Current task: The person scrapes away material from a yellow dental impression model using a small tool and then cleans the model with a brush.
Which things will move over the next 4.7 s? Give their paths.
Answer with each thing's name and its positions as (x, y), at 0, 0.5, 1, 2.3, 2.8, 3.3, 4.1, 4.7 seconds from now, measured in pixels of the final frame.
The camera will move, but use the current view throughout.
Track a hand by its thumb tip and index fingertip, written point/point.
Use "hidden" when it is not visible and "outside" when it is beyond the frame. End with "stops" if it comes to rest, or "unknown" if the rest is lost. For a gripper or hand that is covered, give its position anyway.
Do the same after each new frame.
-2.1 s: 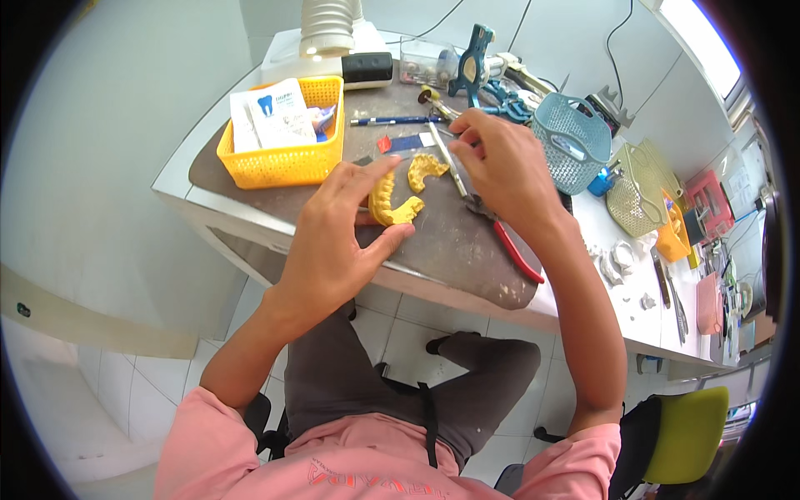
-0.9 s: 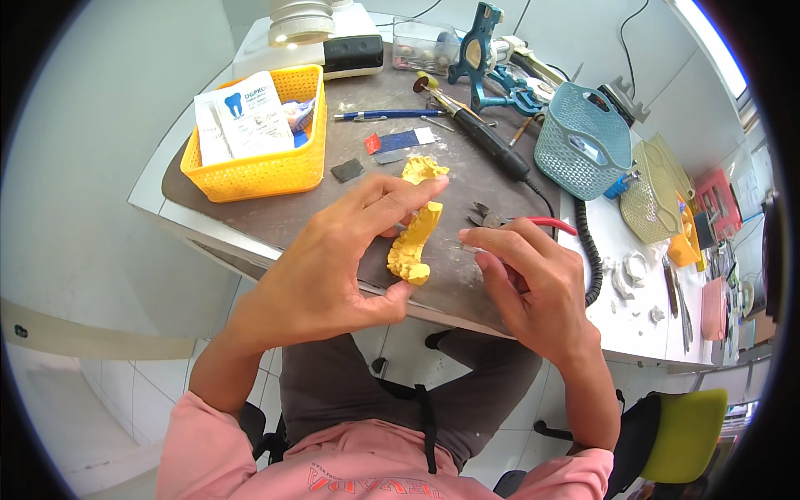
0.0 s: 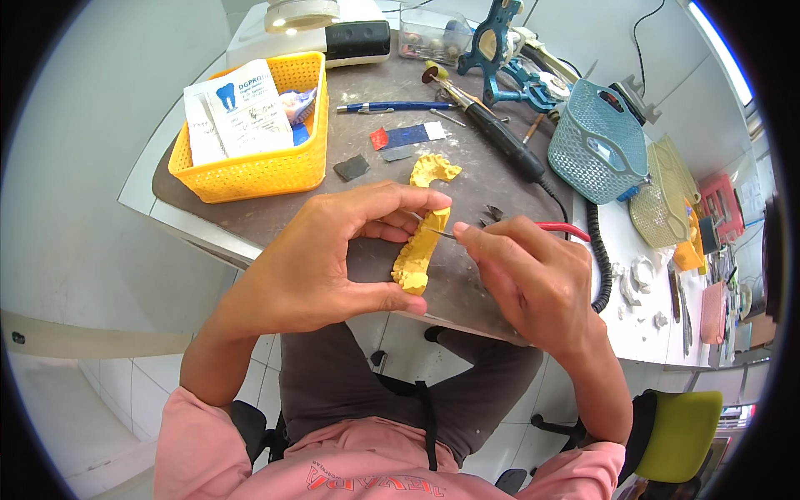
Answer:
large yellow horseshoe dental model: (419, 250) (417, 255) (416, 258) (415, 258) (415, 263) (411, 275) (413, 262) (411, 282)
metal carving knife: (450, 235) (442, 247) (438, 249) (449, 247) (440, 252) (432, 263) (449, 245) (435, 267)
left hand: (424, 320)/(440, 201) (423, 329)/(439, 207) (421, 326)/(438, 207) (420, 318)/(436, 208) (419, 316)/(437, 210) (408, 316)/(434, 225) (419, 317)/(440, 211) (412, 316)/(439, 232)
right hand: (486, 257)/(463, 229) (479, 275)/(455, 236) (476, 276)/(453, 243) (486, 275)/(457, 251) (478, 276)/(452, 244) (474, 283)/(442, 256) (485, 264)/(456, 237) (475, 277)/(446, 262)

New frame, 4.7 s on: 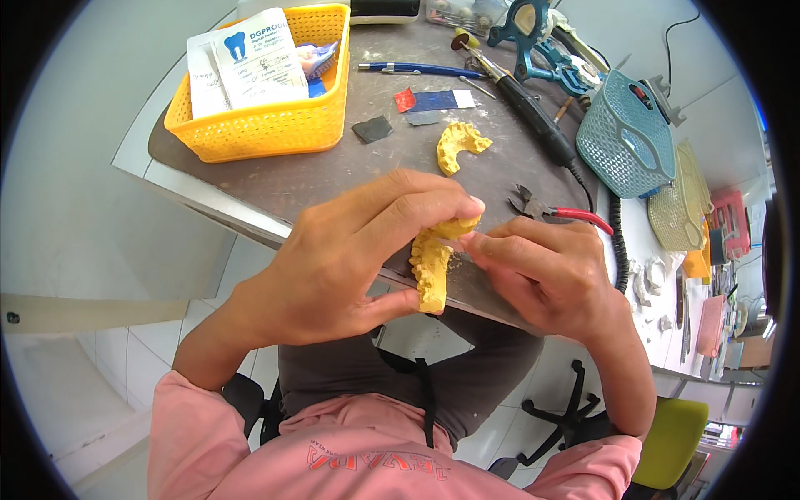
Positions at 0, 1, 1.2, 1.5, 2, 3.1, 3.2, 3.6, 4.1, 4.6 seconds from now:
metal carving knife: (455, 245) (492, 279) (485, 297) (457, 285) (452, 257) (451, 260) (452, 259) (455, 284) (454, 267) (455, 255)
left hand: (428, 297)/(470, 209) (442, 304)/(464, 223) (447, 315)/(467, 225) (448, 312)/(467, 221) (450, 308)/(466, 202) (448, 307)/(463, 199) (443, 304)/(464, 195) (441, 305)/(461, 205) (447, 304)/(466, 198) (440, 296)/(462, 186)
right hand: (497, 260)/(471, 241) (503, 289)/(486, 263) (490, 302)/(473, 277) (482, 302)/(465, 278) (483, 282)/(465, 251) (478, 283)/(464, 251) (478, 279)/(464, 250) (478, 300)/(464, 275) (476, 286)/(465, 252) (479, 275)/(466, 243)

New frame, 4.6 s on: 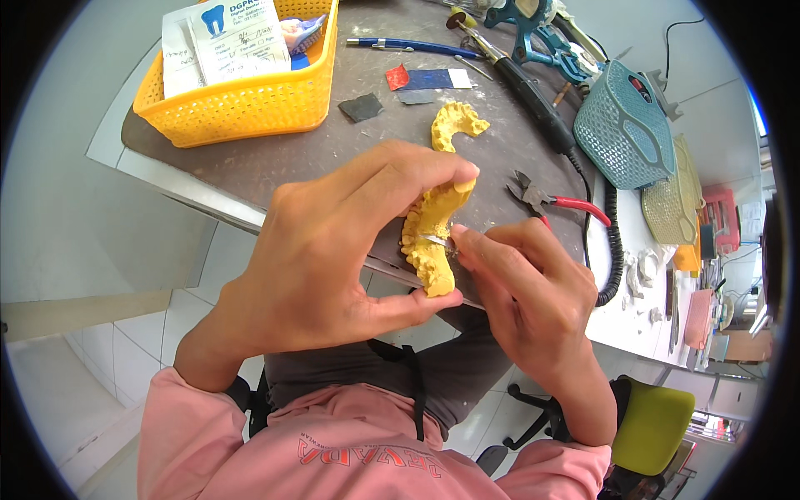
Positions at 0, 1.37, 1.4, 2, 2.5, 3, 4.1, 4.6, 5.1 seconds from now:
metal carving knife: (448, 244) (458, 253) (459, 255) (442, 235) (451, 244) (458, 255) (470, 265) (477, 249) (457, 246)
left hand: (432, 288)/(460, 171) (445, 288)/(486, 180) (445, 288)/(488, 182) (447, 279)/(479, 172) (438, 287)/(470, 175) (440, 291)/(488, 189) (443, 288)/(476, 178) (438, 298)/(464, 176) (436, 297)/(460, 178)
right hand: (473, 265)/(460, 231) (491, 267)/(471, 240) (492, 269)/(472, 243) (487, 259)/(463, 227) (473, 257)/(466, 234) (495, 268)/(471, 241) (482, 276)/(477, 250) (485, 261)/(482, 234) (476, 262)/(468, 238)

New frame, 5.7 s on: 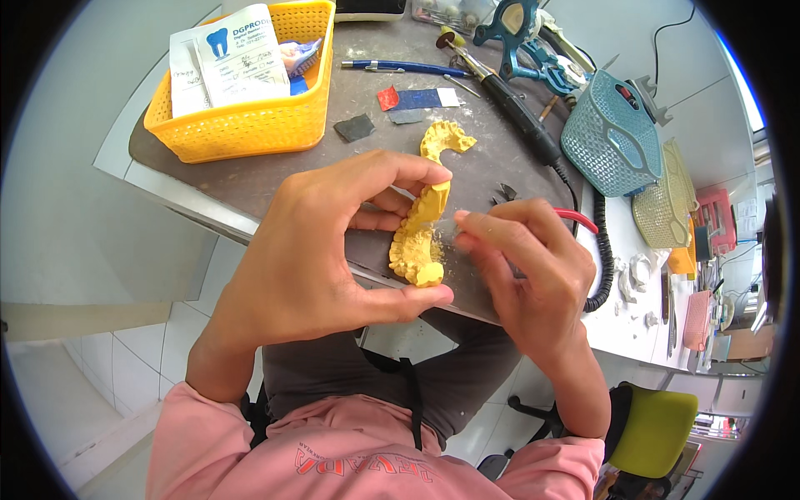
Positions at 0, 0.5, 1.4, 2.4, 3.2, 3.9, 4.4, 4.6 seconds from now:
large yellow horseshoe dental model: (415, 236) (390, 221) (363, 175) (389, 143) stops
small yellow dental model: (442, 137) (442, 137) (441, 139) (447, 232) (401, 224) (403, 235) stops
metal carving knife: (454, 225) (576, 201) (474, 124) (592, 210) (503, 252) (478, 264) (448, 259) (440, 253)
left hand: (429, 303)/(439, 176) (418, 266)/(440, 138) (395, 209)/(387, 105) (428, 232)/(452, 158) (403, 241)/(428, 178) (405, 269)/(434, 190) (402, 267)/(431, 193) (401, 264)/(427, 187)
right hand: (469, 242)/(466, 219) (562, 188)/(563, 180) (457, 130)/(473, 115) (538, 203)/(548, 194) (491, 253)/(475, 230) (470, 266)/(455, 247) (470, 271)/(448, 251) (468, 270)/(444, 249)

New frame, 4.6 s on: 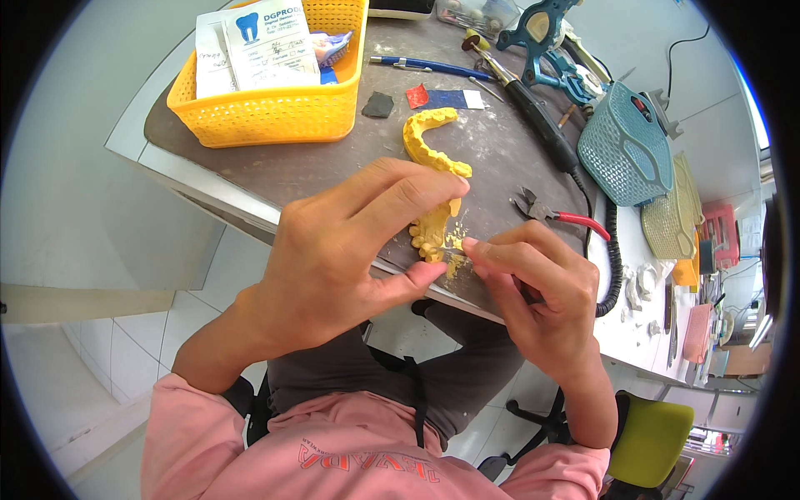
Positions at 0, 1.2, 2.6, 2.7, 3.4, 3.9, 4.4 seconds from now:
small yellow dental model: (432, 229) (425, 214) (427, 228) (427, 229) (428, 222) (429, 229) (427, 222)
metal carving knife: (462, 252) (449, 231) (443, 250) (443, 250) (493, 258) (447, 252) (444, 242)
left hand: (424, 261)/(458, 186) (422, 254)/(453, 167) (416, 262)/(447, 187) (417, 262)/(446, 187) (418, 258)/(444, 181) (416, 261)/(442, 188) (419, 260)/(448, 179)
right hand: (488, 270)/(468, 249) (477, 247)/(463, 228) (466, 264)/(451, 244) (465, 261)/(451, 243) (478, 257)/(468, 238) (465, 261)/(455, 242) (471, 252)/(457, 233)

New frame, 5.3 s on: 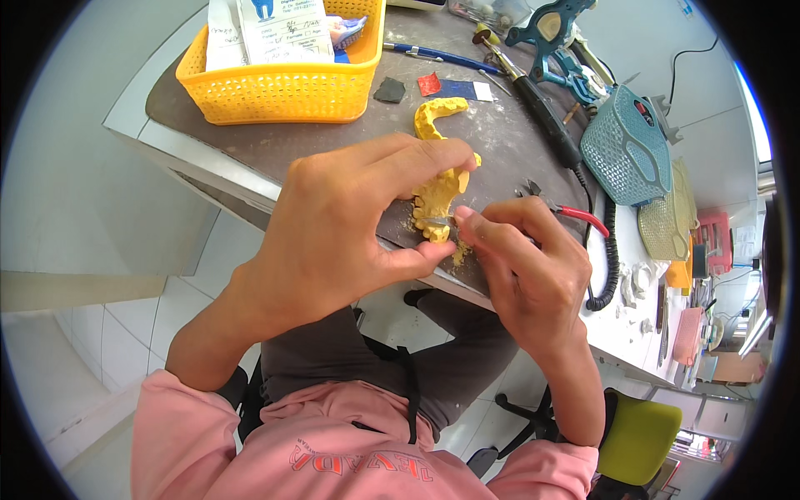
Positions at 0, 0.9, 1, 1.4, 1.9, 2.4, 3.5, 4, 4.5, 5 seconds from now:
small yellow dental model: (436, 203) (441, 211) (440, 211) (440, 203) (438, 205) (442, 186) (451, 225) stops
metal carving knife: (450, 221) (458, 231) (458, 231) (489, 228) (455, 225) (457, 207) (487, 209) (483, 208) stops
left hand: (426, 239)/(460, 155) (431, 250)/(457, 167) (429, 249)/(457, 167) (431, 248)/(461, 160) (435, 247)/(458, 160) (446, 240)/(458, 145) (444, 270)/(469, 178) stops
right hand: (475, 240)/(462, 216) (477, 251)/(466, 226) (481, 250)/(468, 221) (488, 251)/(471, 216) (475, 243)/(468, 222) (484, 229)/(469, 207) (499, 228)/(496, 199) (494, 229)/(495, 204) (493, 227)/(490, 206) (492, 225)/(490, 210)

